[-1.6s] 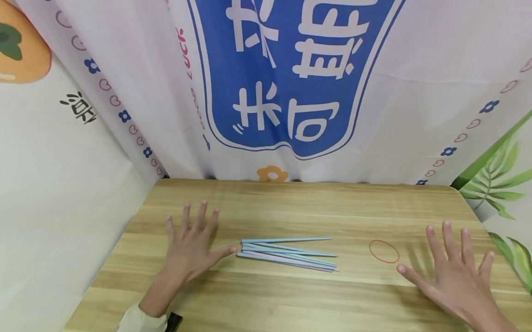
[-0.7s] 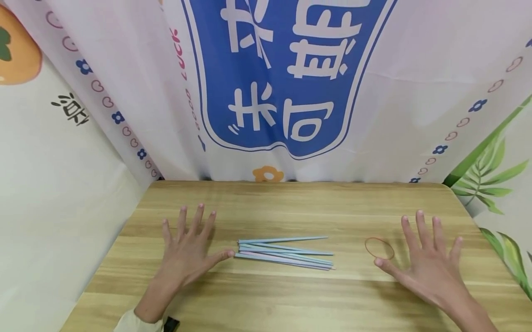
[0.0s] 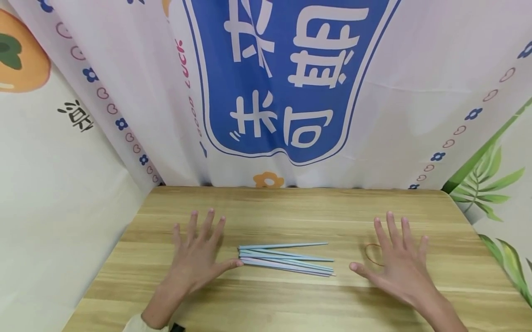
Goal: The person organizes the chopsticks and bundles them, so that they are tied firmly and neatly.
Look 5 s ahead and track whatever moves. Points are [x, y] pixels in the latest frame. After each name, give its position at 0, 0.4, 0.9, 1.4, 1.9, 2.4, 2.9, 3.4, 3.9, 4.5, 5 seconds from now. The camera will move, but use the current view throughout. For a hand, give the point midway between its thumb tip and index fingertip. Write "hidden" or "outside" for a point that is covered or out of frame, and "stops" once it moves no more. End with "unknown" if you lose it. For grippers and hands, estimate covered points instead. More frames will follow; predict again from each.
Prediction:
left hand: [226, 237] [240, 240] [249, 239] [260, 237] [260, 242] [258, 247] [254, 254] [254, 257] [255, 259] [258, 260] [259, 263]
right hand: [356, 239] [338, 239] [321, 238] [306, 239] [302, 245] [304, 252] [307, 256] [309, 259] [310, 262] [315, 266] [314, 268]

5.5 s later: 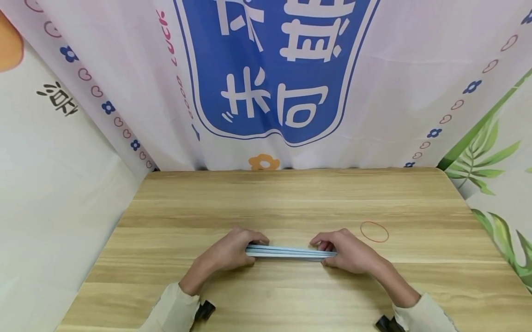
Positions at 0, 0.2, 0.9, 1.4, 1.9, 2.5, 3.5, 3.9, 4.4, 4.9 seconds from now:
bunch of pastel blue chopsticks: [288, 253] [288, 253] [288, 254] [288, 250] [288, 239] [286, 239] [289, 238] [290, 239] [294, 239] [296, 238]
left hand: [254, 250] [255, 251] [257, 256] [257, 250] [257, 239] [257, 240] [260, 237] [262, 239] [269, 242] [270, 241]
right hand: [308, 253] [309, 254] [310, 255] [307, 254] [308, 242] [303, 244] [304, 241] [303, 242] [308, 241] [310, 235]

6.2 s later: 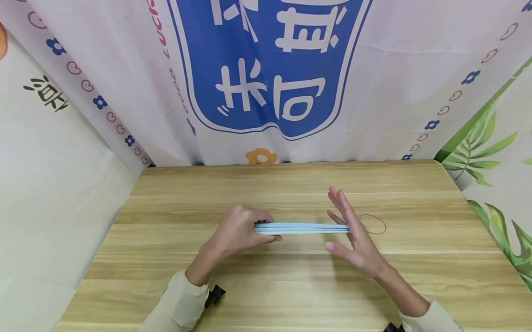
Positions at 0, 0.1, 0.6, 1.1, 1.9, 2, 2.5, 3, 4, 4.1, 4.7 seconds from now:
right hand: [328, 216] [326, 217] [322, 219] [338, 212] [357, 215] [358, 215] [357, 215] [357, 217] stops

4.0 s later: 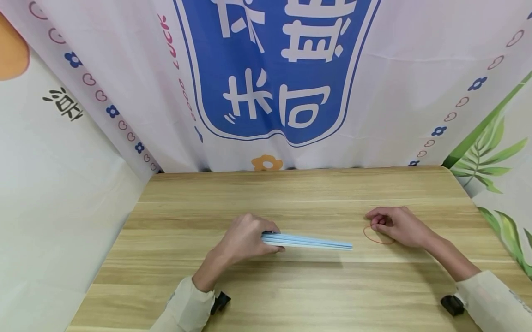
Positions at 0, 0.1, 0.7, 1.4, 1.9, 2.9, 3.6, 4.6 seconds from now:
bunch of pastel blue chopsticks: [300, 242] [300, 242] [302, 243] [303, 237] [300, 229] [302, 212] [300, 212] [307, 211]
red rubber band: [378, 234] [378, 234] [378, 237] [349, 230] [341, 227] [339, 215] [333, 223] [342, 204]
left hand: [274, 244] [274, 244] [275, 244] [278, 241] [277, 236] [278, 220] [277, 221] [283, 219]
right hand: [361, 223] [361, 224] [362, 225] [340, 220] [334, 221] [335, 222] [321, 240] [336, 214]

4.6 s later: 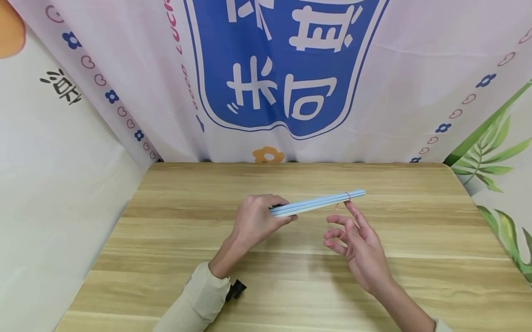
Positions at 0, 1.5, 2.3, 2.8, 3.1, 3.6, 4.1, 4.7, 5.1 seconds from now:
bunch of pastel blue chopsticks: [309, 205] [305, 218] [302, 210] [300, 207] [301, 204] [304, 205] [302, 210] [302, 218] [305, 222]
red rubber band: [347, 198] [346, 224] [344, 213] [342, 209] [340, 204] [346, 201] [347, 211] [348, 223] [349, 228]
left hand: [285, 212] [277, 222] [277, 214] [275, 212] [276, 211] [280, 211] [277, 215] [273, 222] [277, 225]
right hand: [339, 209] [341, 223] [333, 227] [330, 226] [337, 215] [338, 211] [345, 208] [340, 226] [342, 230]

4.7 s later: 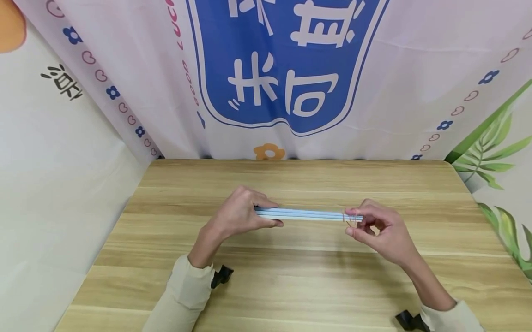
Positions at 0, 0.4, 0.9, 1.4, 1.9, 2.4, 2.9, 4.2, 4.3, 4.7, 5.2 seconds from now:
red rubber band: [348, 219] [349, 225] [349, 216] [336, 216] [332, 211] [333, 213] [329, 217] [321, 216] [321, 216] [321, 214] [316, 215]
right hand: [340, 223] [343, 227] [344, 219] [325, 218] [323, 213] [323, 218] [314, 220] [301, 219] [302, 218] [313, 217] [303, 217]

